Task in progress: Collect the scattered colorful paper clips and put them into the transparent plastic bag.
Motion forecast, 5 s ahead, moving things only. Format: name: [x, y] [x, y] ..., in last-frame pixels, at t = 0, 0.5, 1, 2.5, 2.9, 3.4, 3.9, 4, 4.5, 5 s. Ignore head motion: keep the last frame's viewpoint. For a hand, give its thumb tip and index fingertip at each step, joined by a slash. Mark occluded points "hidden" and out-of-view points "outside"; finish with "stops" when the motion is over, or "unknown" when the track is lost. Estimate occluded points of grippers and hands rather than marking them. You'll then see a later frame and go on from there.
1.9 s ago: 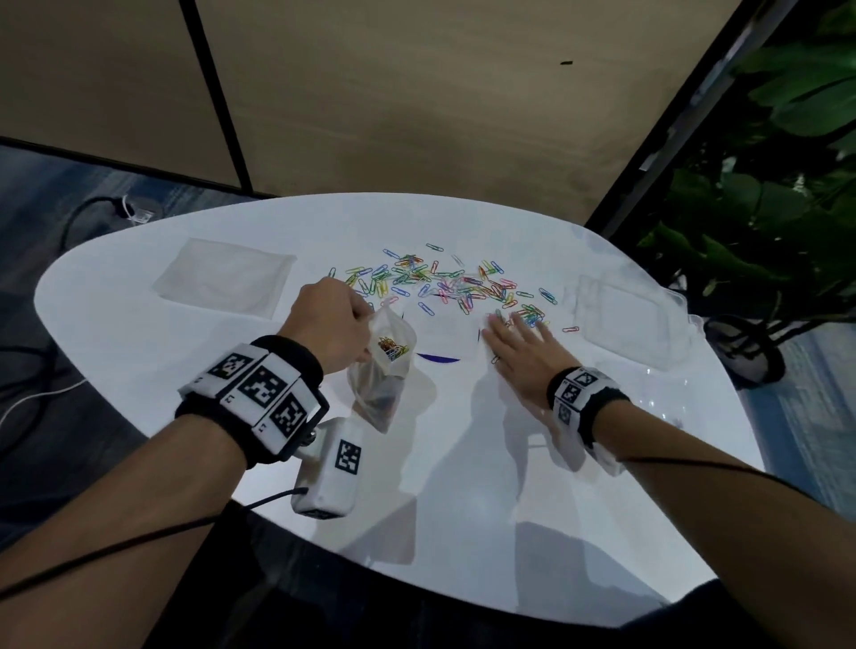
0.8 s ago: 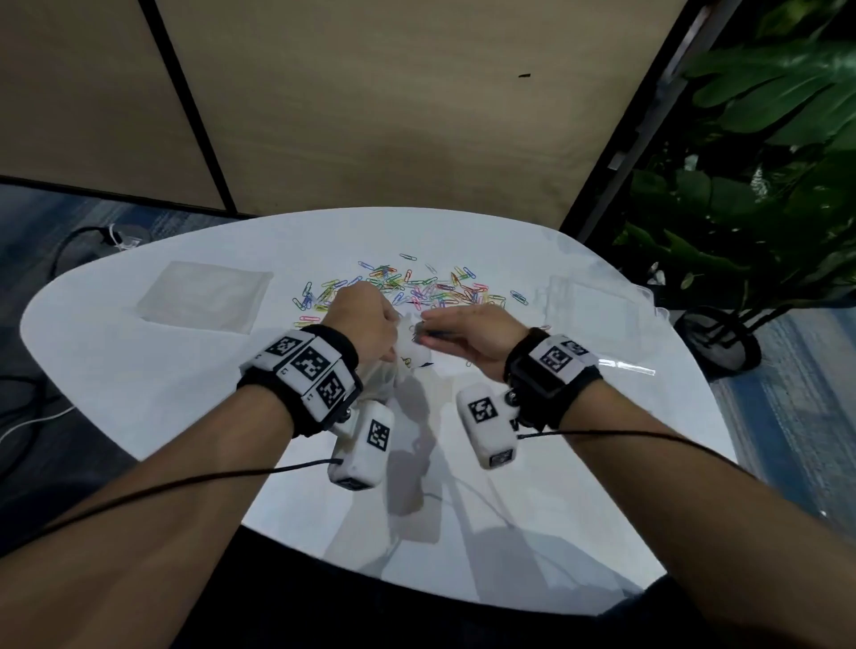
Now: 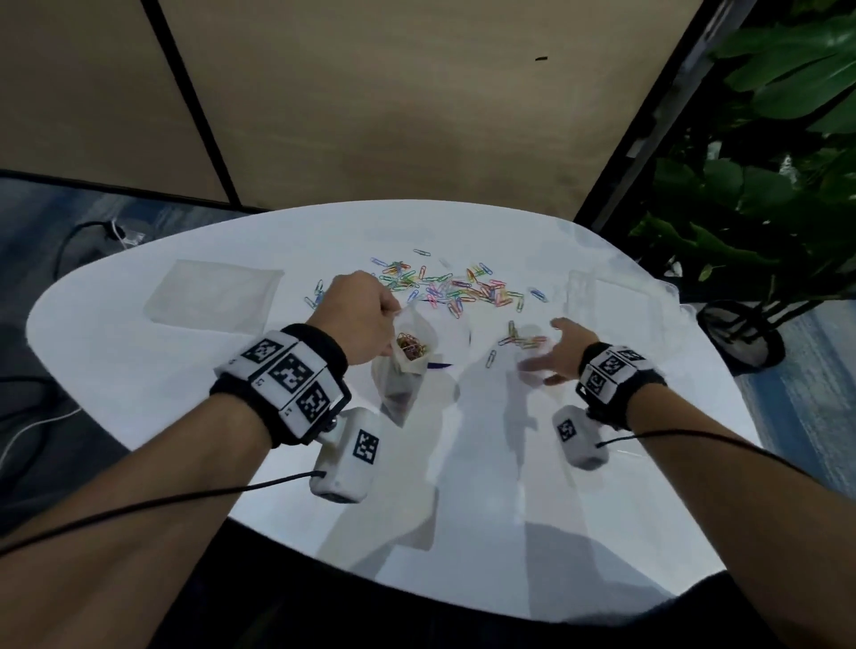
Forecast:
small transparent plastic bag of clips: [404, 361] [389, 373] [401, 362] [362, 356] [368, 357] [368, 354] stops
colorful paper clips: [444, 286] [444, 286] [444, 286] [444, 286] [425, 284] [399, 278] [406, 289] [406, 289] [394, 282] [378, 279]
left hand: [382, 314]/[398, 318] [362, 328]/[380, 332] [387, 316]/[407, 317] [337, 313]/[358, 316] [348, 313]/[370, 314] [348, 310]/[364, 324] [343, 309]/[359, 310] [340, 311]/[352, 318] [330, 313]/[346, 320] [335, 315]/[351, 326]
right hand: [516, 367]/[547, 330] [490, 312]/[514, 283] [504, 305]/[500, 310] [499, 300]/[510, 285] [469, 301]/[462, 304] [424, 286]/[422, 281] [474, 311]/[496, 292] [486, 333]/[527, 309] [459, 328]/[451, 317] [455, 294]/[457, 290]

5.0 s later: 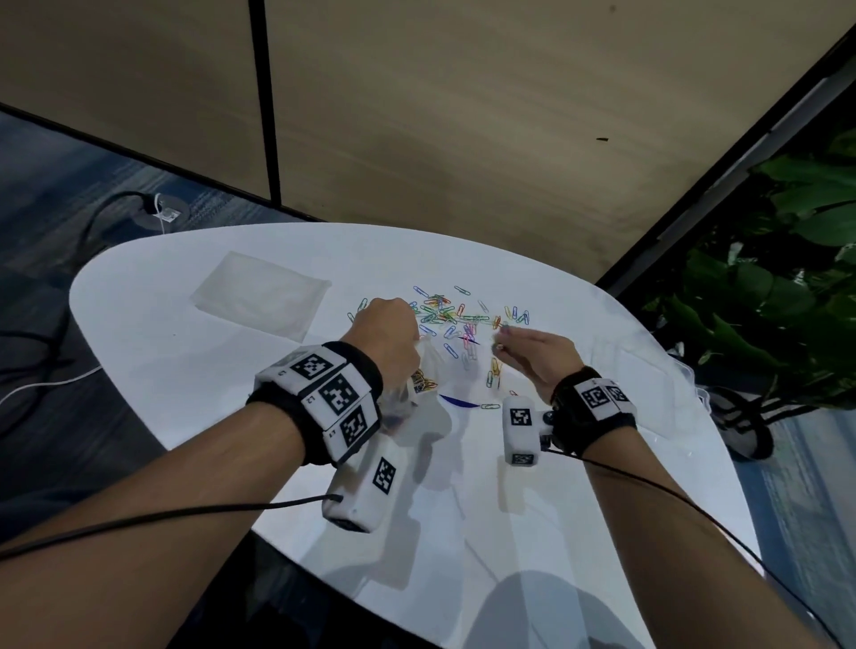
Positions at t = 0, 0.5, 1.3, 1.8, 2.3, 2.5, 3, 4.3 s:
small transparent plastic bag of clips: [415, 384] [403, 399] [353, 393] [338, 386] [339, 383] [333, 385] [278, 364] [282, 374]
colorful paper clips: [457, 320] [439, 323] [439, 323] [405, 316] [398, 316] [443, 318] [437, 316] [437, 322]
left hand: [398, 342]/[408, 355] [405, 347]/[421, 357] [330, 341]/[345, 343] [321, 331]/[336, 334] [323, 334]/[334, 335] [314, 331]/[327, 333] [256, 313]/[276, 314] [286, 321]/[298, 315]
right hand: [500, 340]/[500, 336] [424, 357]/[412, 366] [457, 374]/[474, 363] [459, 343]/[445, 343] [423, 309]/[421, 303] [340, 342]/[338, 334] [352, 315]/[348, 300] [302, 338]/[304, 330]

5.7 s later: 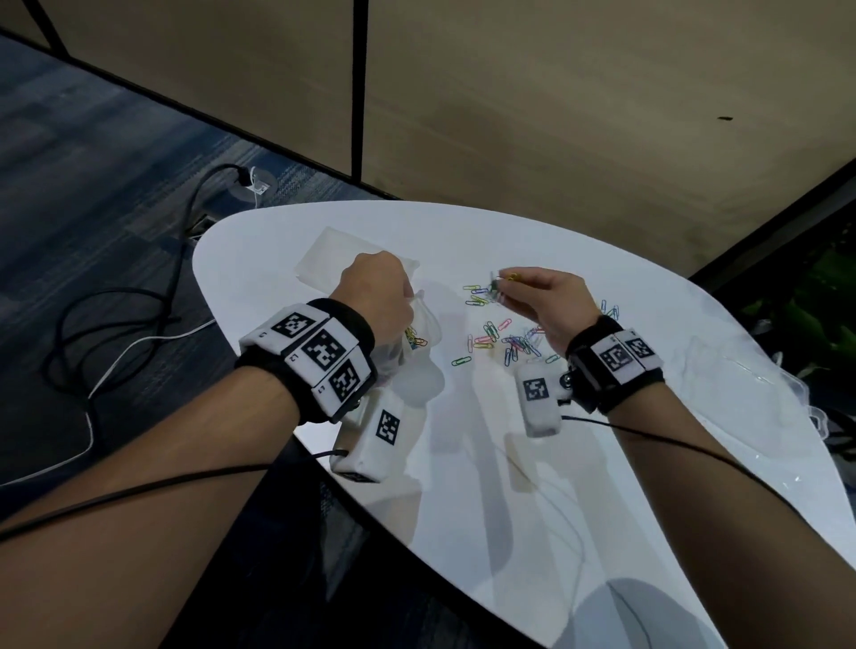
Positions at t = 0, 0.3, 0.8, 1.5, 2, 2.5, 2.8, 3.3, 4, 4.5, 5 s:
small transparent plastic bag of clips: [407, 343] [403, 348] [405, 339] [418, 342] [467, 354] [482, 343] [481, 339] [476, 341] [460, 348] [433, 335] [426, 334]
colorful paper clips: [506, 328] [554, 313] [534, 319] [538, 316] [498, 321] [543, 317] [530, 313] [523, 311] [591, 315] [484, 292] [512, 313]
left hand: [395, 296]/[409, 294] [398, 298]/[411, 295] [388, 295]/[407, 292] [409, 300]/[424, 301] [466, 305]/[483, 310] [469, 296]/[486, 296] [466, 297]/[485, 296] [468, 296]/[482, 295] [461, 294]/[473, 297] [411, 292]/[426, 288] [408, 289]/[423, 290]
right hand: [502, 287]/[502, 277] [426, 309]/[425, 305] [465, 387]/[456, 346] [547, 336]/[544, 342] [498, 319]/[490, 309] [594, 311]/[615, 305] [541, 290]/[554, 276] [534, 313]/[525, 310] [475, 313]/[467, 327] [497, 290]/[499, 274] [516, 352]/[496, 317]

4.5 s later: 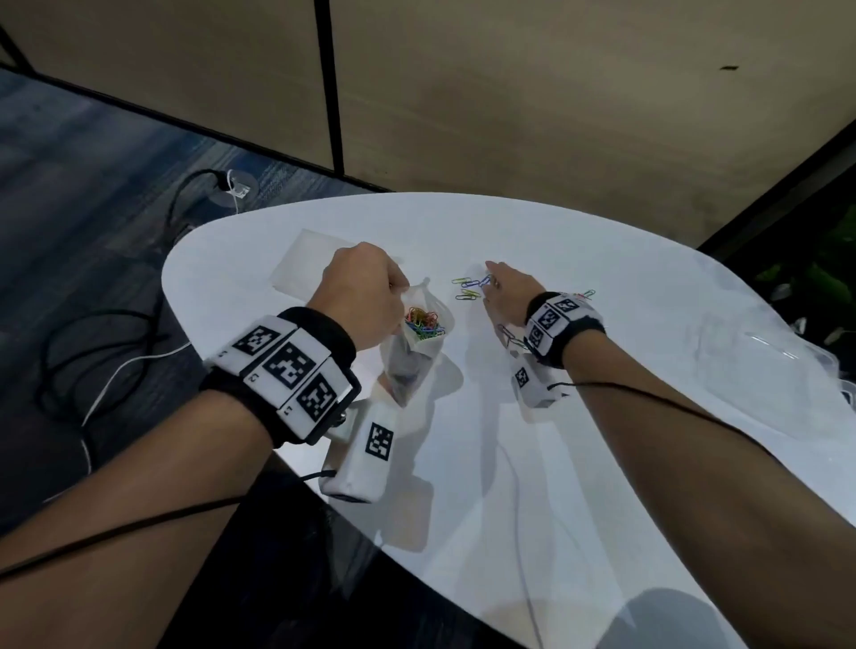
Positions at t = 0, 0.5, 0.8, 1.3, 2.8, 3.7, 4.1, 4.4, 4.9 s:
small transparent plastic bag of clips: [416, 341] [408, 342] [418, 341] [453, 354] [461, 357] [453, 362] [432, 351] [412, 346] [412, 346]
colorful paper clips: [475, 285] [507, 305] [516, 326] [484, 323] [521, 337] [480, 325] [516, 335] [512, 332] [514, 338]
left hand: [388, 298]/[405, 291] [383, 294]/[402, 294] [397, 296]/[417, 295] [460, 296]/[471, 296] [452, 307]/[465, 307] [452, 318]/[461, 315] [410, 304]/[427, 302] [392, 300]/[410, 298] [394, 301]/[409, 296]
right hand: [489, 282]/[490, 264] [513, 347]/[490, 311] [526, 319]/[519, 322] [489, 324]/[481, 319] [543, 348]/[542, 334] [486, 329]/[483, 318] [574, 321]/[586, 310] [534, 302]/[562, 302] [508, 356]/[491, 320]

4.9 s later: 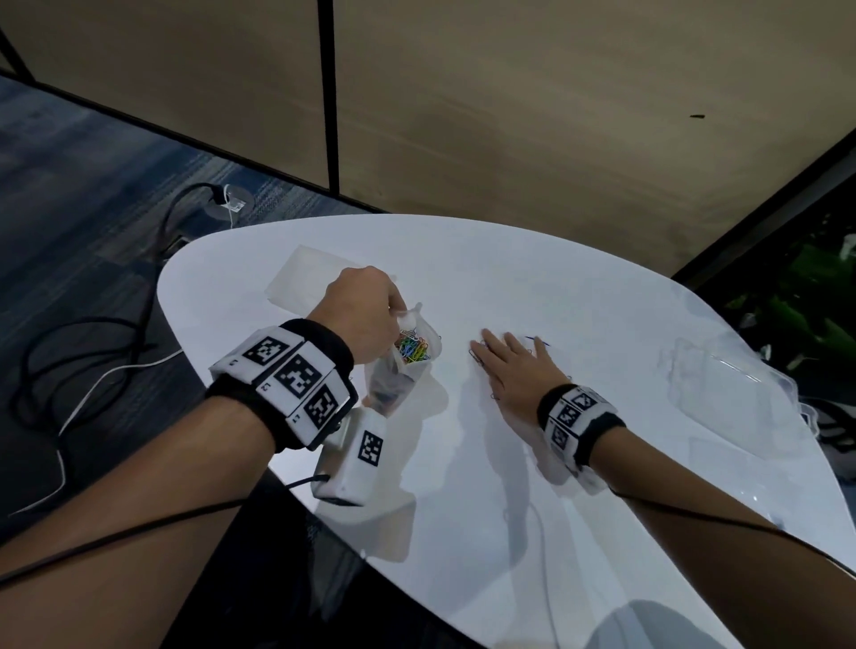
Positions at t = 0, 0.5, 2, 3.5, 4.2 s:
small transparent plastic bag of clips: [403, 360] [410, 361] [388, 364] [447, 393] [453, 374]
colorful paper clips: [499, 356] [500, 363] hidden [580, 391] hidden
left hand: [387, 316]/[402, 313] [399, 320]/[412, 315] [364, 316]/[380, 317] [448, 333]/[461, 340] [440, 338]/[450, 334]
right hand: [493, 373]/[477, 338] [511, 389]/[493, 363] [484, 388]/[481, 349] [477, 364]/[458, 377] [528, 402]/[523, 372]

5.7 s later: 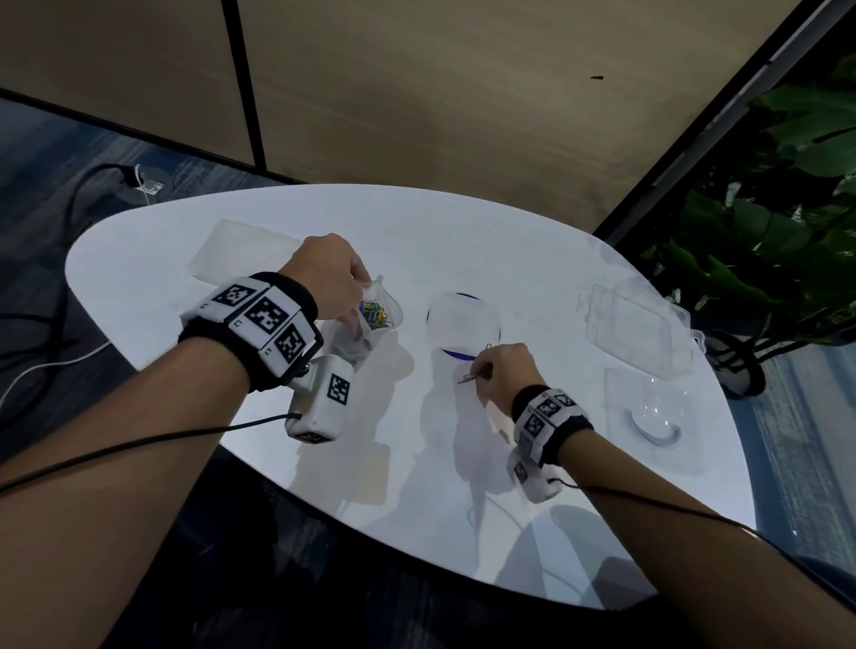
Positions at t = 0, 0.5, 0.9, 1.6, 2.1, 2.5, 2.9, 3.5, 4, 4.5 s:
small transparent plastic bag of clips: [369, 322] [385, 332] [380, 326] [376, 329] [374, 328] [374, 329] [381, 331] [381, 335] [400, 353] [454, 391]
colorful paper clips: [469, 377] [411, 305] [471, 375] [460, 385] [454, 380] [445, 383] [431, 321] [463, 407] [456, 391] hidden
left hand: [353, 294]/[365, 284] [372, 295]/[385, 297] [362, 292]/[379, 298] [361, 298]/[377, 294] [360, 299]/[374, 292] [361, 297]/[375, 293] [368, 296]/[379, 299] [371, 295]/[383, 302] [390, 330]/[406, 321] [448, 337]/[460, 355]
right hand: [488, 377]/[475, 382] [419, 315]/[422, 304] [475, 315]/[464, 306] [487, 425]/[476, 422] [465, 389]/[459, 385] [454, 389]/[450, 383] [439, 340]/[445, 333] [462, 398]/[467, 387] [462, 401]/[464, 396] [499, 388]/[482, 355]

